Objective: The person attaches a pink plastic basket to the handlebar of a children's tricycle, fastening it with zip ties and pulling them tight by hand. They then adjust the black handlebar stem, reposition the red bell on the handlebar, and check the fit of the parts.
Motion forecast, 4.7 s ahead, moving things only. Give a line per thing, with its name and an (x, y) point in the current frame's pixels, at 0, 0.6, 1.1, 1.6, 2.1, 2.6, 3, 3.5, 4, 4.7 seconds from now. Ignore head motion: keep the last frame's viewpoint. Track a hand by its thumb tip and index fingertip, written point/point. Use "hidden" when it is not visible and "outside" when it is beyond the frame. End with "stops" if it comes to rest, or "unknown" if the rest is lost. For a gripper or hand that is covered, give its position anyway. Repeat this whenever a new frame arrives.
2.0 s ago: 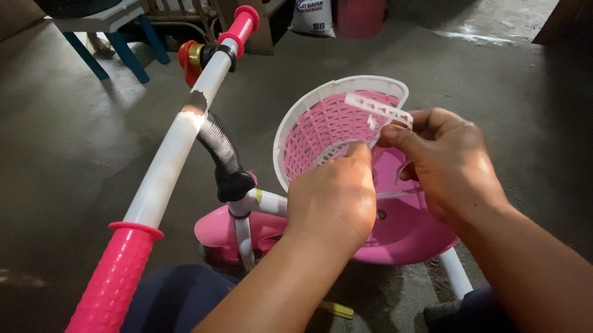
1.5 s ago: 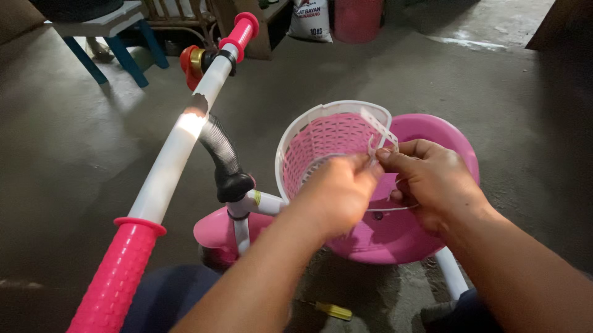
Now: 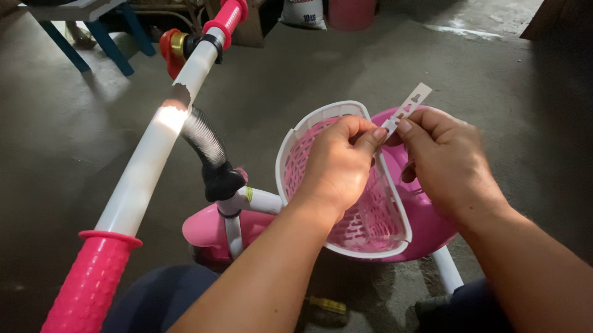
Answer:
pink plastic basket with white rim: (345, 180) (347, 187) (344, 186) (341, 187) (340, 191) (347, 186) (358, 186) (360, 190) stops
white perforated plastic tie strap: hidden (413, 168) (410, 187) (409, 188) (405, 186) (414, 181) (419, 173) (416, 169) (411, 165) (413, 173)
left hand: (385, 130)/(383, 141) (381, 136)/(379, 148) (370, 138)/(371, 150) (368, 136)/(367, 155) (367, 136)/(365, 151) (381, 150)/(379, 131) (370, 127)/(368, 116) (376, 133)/(373, 126) (372, 127)/(363, 126) (372, 129)/(369, 124)
right hand: (400, 123)/(390, 135) (408, 115)/(400, 125) (407, 116)/(399, 118) (402, 115)/(393, 120) (399, 118)/(390, 123) (410, 112)/(404, 121) (417, 104)/(406, 118) (410, 107)/(400, 118) (401, 111)/(393, 119) (403, 111)/(395, 118)

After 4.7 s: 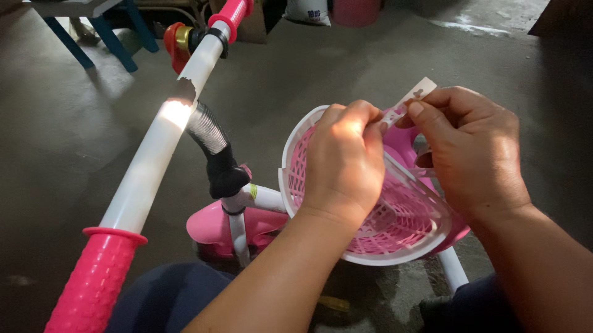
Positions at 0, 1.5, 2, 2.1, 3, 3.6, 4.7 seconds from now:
pink plastic basket with white rim: (364, 187) (358, 179) (362, 182) (359, 180) (353, 180) (343, 168) (360, 172)
white perforated plastic tie strap: (403, 106) (348, 79) (347, 90) (352, 90) (358, 95) (350, 89) (344, 101)
white perforated plastic tie strap: (423, 169) hidden (477, 151) (473, 141) (423, 126) (412, 131) (396, 120)
left hand: (381, 123)/(377, 118) (366, 117)/(360, 112) (386, 137)/(387, 123) (392, 137)/(388, 127) (400, 142)/(386, 138) (387, 137)/(386, 124) (357, 148)/(357, 69)
right hand: (414, 105)/(405, 112) (412, 141)/(416, 146) (550, 39)/(493, 71) (547, 33)/(480, 64) (481, 35)/(428, 69) (438, 126)/(427, 141) (407, 136)/(404, 117)

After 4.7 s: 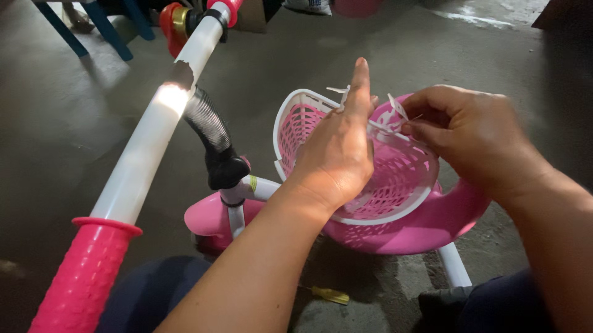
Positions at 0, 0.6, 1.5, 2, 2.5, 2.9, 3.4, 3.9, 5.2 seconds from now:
pink plastic basket with white rim: (359, 166) (355, 165) (352, 165) (351, 163) (353, 164) (353, 165) (347, 163) (343, 164) (333, 173)
white perforated plastic tie strap: (343, 93) (327, 87) (340, 93) (340, 91) (343, 91) (341, 92) (331, 89) (324, 90) (278, 93)
white perforated plastic tie strap: (397, 113) (386, 124) (374, 123) (380, 114) (383, 121) (380, 133) (370, 139) (375, 109) (349, 95)
left hand: (356, 142)/(356, 59) (357, 130)/(348, 55) (350, 124)/(348, 60) (349, 124)/(349, 60) (346, 128)/(351, 64) (348, 125)/(349, 61) (341, 126)/(342, 65) (381, 127)/(384, 80) (347, 80)/(340, 91)
right hand: (408, 129)/(404, 110) (404, 120)/(394, 101) (393, 124)/(386, 105) (393, 116)/(386, 99) (391, 114)/(393, 91) (387, 115)/(384, 105) (375, 150)/(365, 105) (384, 118)/(377, 120) (367, 121)/(378, 128)

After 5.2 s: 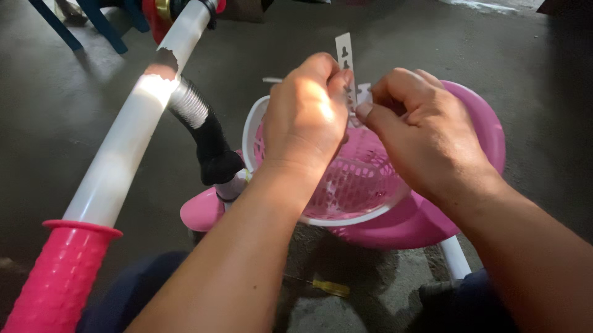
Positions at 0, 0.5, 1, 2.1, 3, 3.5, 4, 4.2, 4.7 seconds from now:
pink plastic basket with white rim: (332, 165) (335, 171) (341, 178) (340, 174) (339, 173) (347, 179) (355, 182) (355, 181) (358, 173)
white perforated plastic tie strap: (274, 80) hidden hidden (286, 75) (298, 75) (306, 88) (310, 89) (310, 87) (311, 81)
white perforated plastic tie strap: (349, 83) (345, 80) (350, 86) (363, 81) (363, 81) (369, 89) stops
left hand: (347, 67)/(340, 78) (342, 69)/(342, 88) (342, 72)/(345, 103) (345, 84)/(354, 81) (356, 91)/(362, 96) (361, 101)/(363, 109) (364, 105)/(370, 112) (363, 106)/(367, 111) (363, 103)/(364, 98)
right hand: (367, 111)/(379, 118) (361, 107)/(370, 99) (374, 104)/(374, 98) (372, 103)/(373, 94) (378, 93)/(378, 91) (384, 97)/(382, 101) (376, 104)/(385, 105) (372, 101)/(383, 95) (369, 110)/(387, 101)

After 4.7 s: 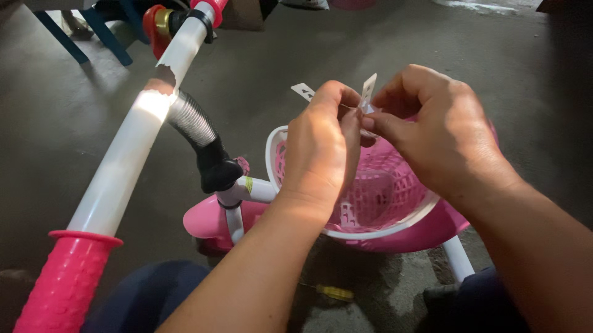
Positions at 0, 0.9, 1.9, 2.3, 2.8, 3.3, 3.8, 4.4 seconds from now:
pink plastic basket with white rim: (354, 180) (347, 172) (376, 224) outside (323, 330) (331, 331) outside outside
white perforated plastic tie strap: (305, 93) (318, 112) hidden outside outside (313, 312) outside outside
white perforated plastic tie strap: (367, 99) (387, 117) (449, 155) (368, 303) (347, 285) (358, 285) (352, 302) (347, 311)
left hand: (357, 112)/(358, 107) (364, 128)/(372, 102) (369, 282)/(362, 272) outside outside outside outside outside
right hand: (363, 119)/(380, 110) (381, 144)/(390, 146) (429, 173)/(424, 180) (375, 305)/(381, 301) (359, 307)/(358, 299) (361, 326)/(359, 315) outside outside/(363, 329)

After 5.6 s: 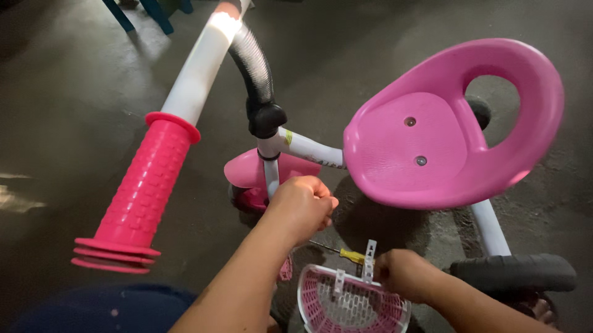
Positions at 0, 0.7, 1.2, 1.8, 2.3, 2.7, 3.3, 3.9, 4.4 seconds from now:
pink plastic basket with white rim: (354, 302) (334, 250) (319, 252) stops
white perforated plastic tie strap: (339, 281) (337, 221) (333, 234) stops
white perforated plastic tie strap: (370, 261) (371, 229) (367, 244) (361, 265) (361, 265) (361, 265) (361, 265) (361, 265) hidden
left hand: (336, 201)/(330, 206) (326, 183)/(327, 183) (264, 161)/(255, 173) (277, 116)/(249, 90) (270, 118)/(262, 95) (275, 129)/(261, 117) (263, 82)/(252, 88) (268, 65)/(259, 62) (253, 65)/(266, 54)
right hand: (384, 288)/(378, 282) (370, 266)/(364, 250) (314, 193)/(315, 186) (299, 108)/(302, 88) (287, 111)/(283, 109) (287, 113)/(285, 105) (284, 108)/(282, 104) (283, 115)/(281, 105) (276, 120)/(283, 108)

